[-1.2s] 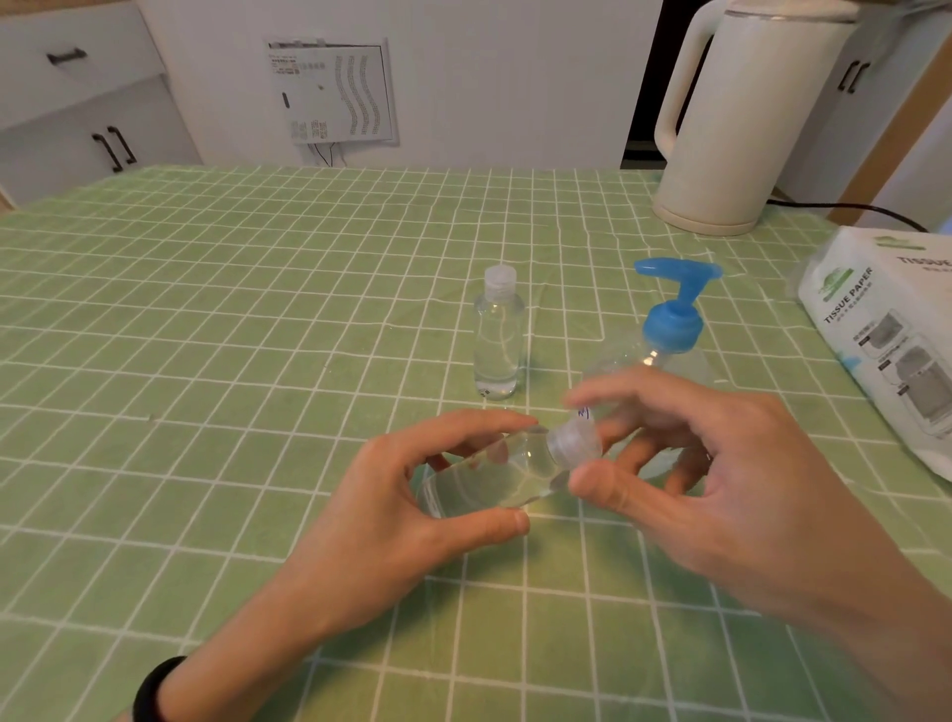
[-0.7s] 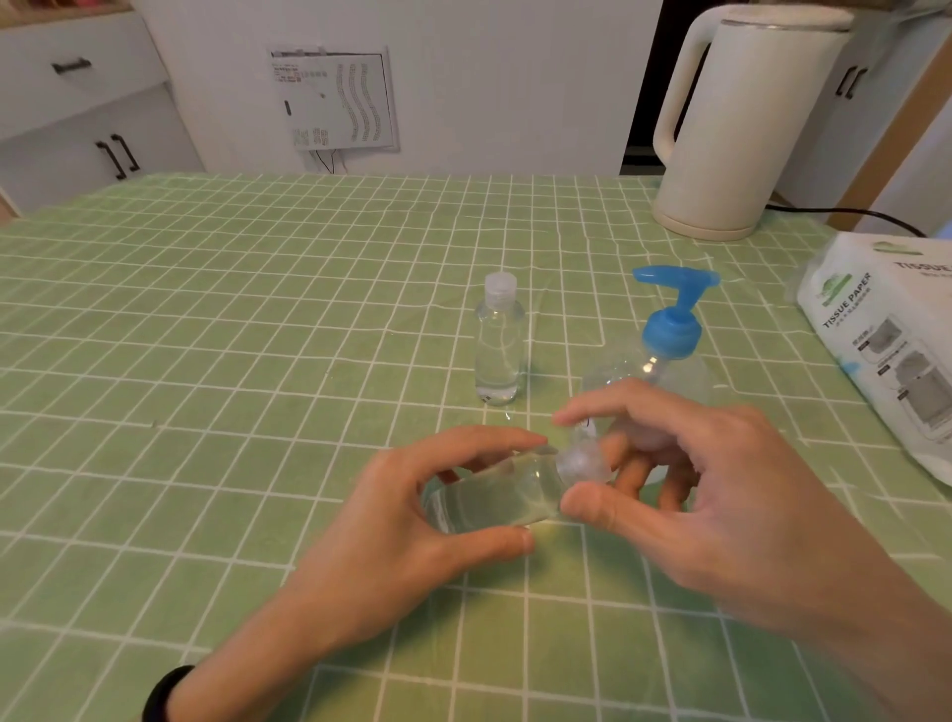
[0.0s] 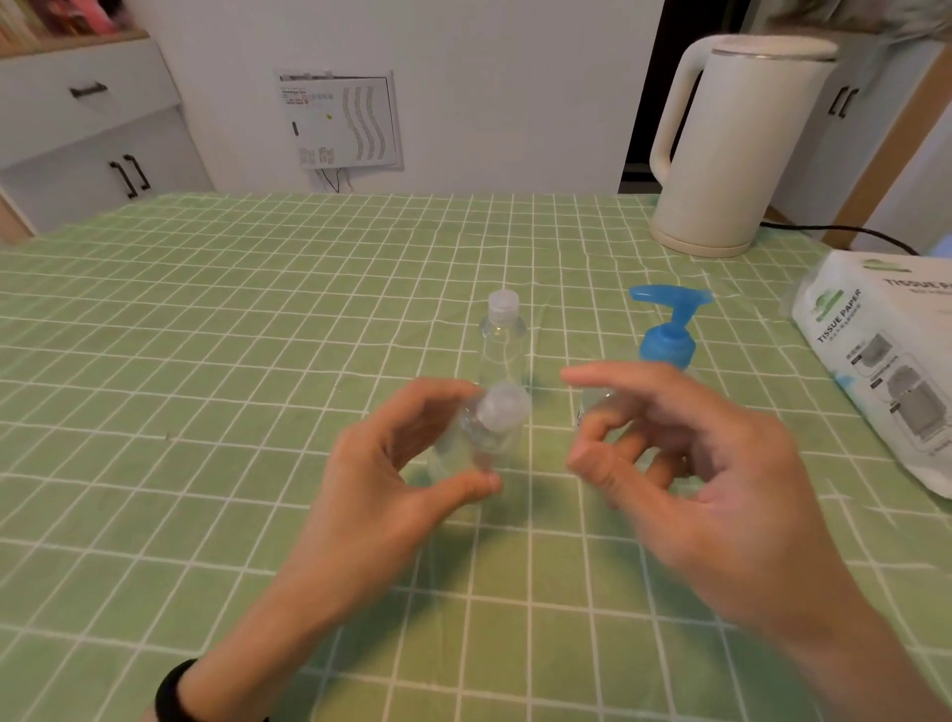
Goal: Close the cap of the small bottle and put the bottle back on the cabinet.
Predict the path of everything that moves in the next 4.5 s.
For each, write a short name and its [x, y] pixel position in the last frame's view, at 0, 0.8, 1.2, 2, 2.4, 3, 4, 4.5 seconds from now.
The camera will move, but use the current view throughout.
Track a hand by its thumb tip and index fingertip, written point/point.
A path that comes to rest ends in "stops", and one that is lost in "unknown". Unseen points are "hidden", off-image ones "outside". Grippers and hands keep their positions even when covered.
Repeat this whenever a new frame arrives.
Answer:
small clear capped bottle: [479, 436] [459, 361] [459, 368] [405, 516] [300, 680] hidden hidden hidden
small clear capped bottle: [503, 345] [503, 345] [510, 364] [477, 546] outside hidden hidden hidden
clear bottle with blue pump: [654, 375] [651, 401] [645, 408] [582, 473] [535, 636] outside outside hidden
left hand: [500, 485]/[483, 400] [497, 415]/[490, 329] [511, 405]/[507, 365] [480, 566]/[482, 498] outside/[374, 628] unknown
right hand: [577, 447]/[571, 380] [598, 497]/[655, 330] [599, 491]/[631, 377] [554, 581]/[569, 421] outside/[533, 540] outside outside unknown

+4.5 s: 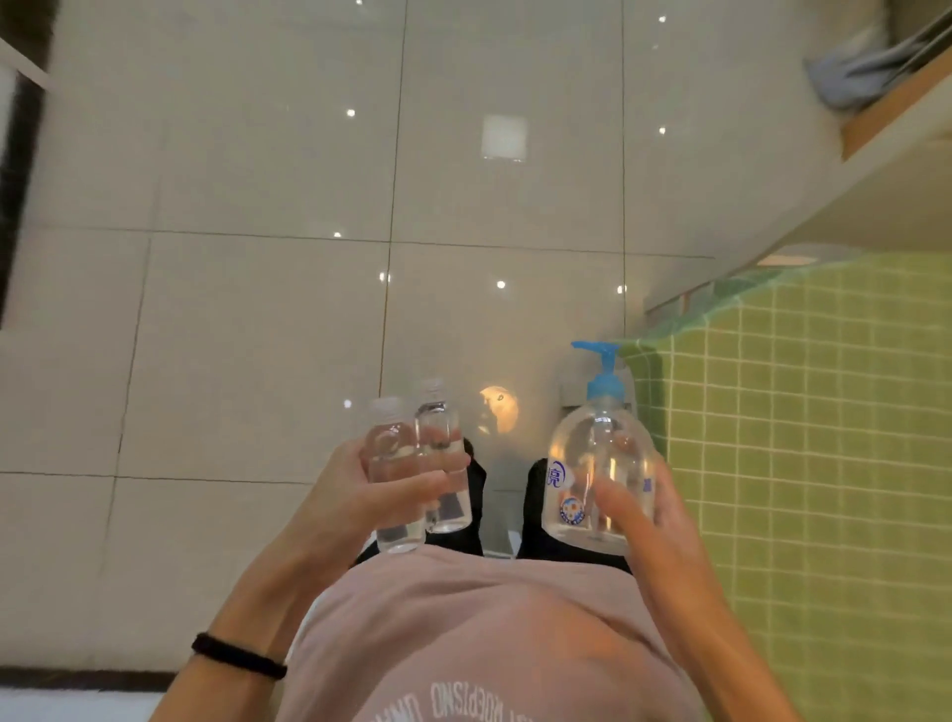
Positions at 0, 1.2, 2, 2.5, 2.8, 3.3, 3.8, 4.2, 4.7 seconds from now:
small clear capped bottle: [394, 476] outside outside outside outside outside outside outside outside
small clear capped bottle: [442, 460] outside outside outside outside outside outside outside outside
clear bottle with blue pump: [599, 464] outside outside outside outside outside outside outside outside
left hand: [449, 486]/[445, 443] outside/[613, 3] outside outside outside outside outside outside outside
right hand: [599, 487]/[612, 431] outside outside outside outside outside outside outside outside

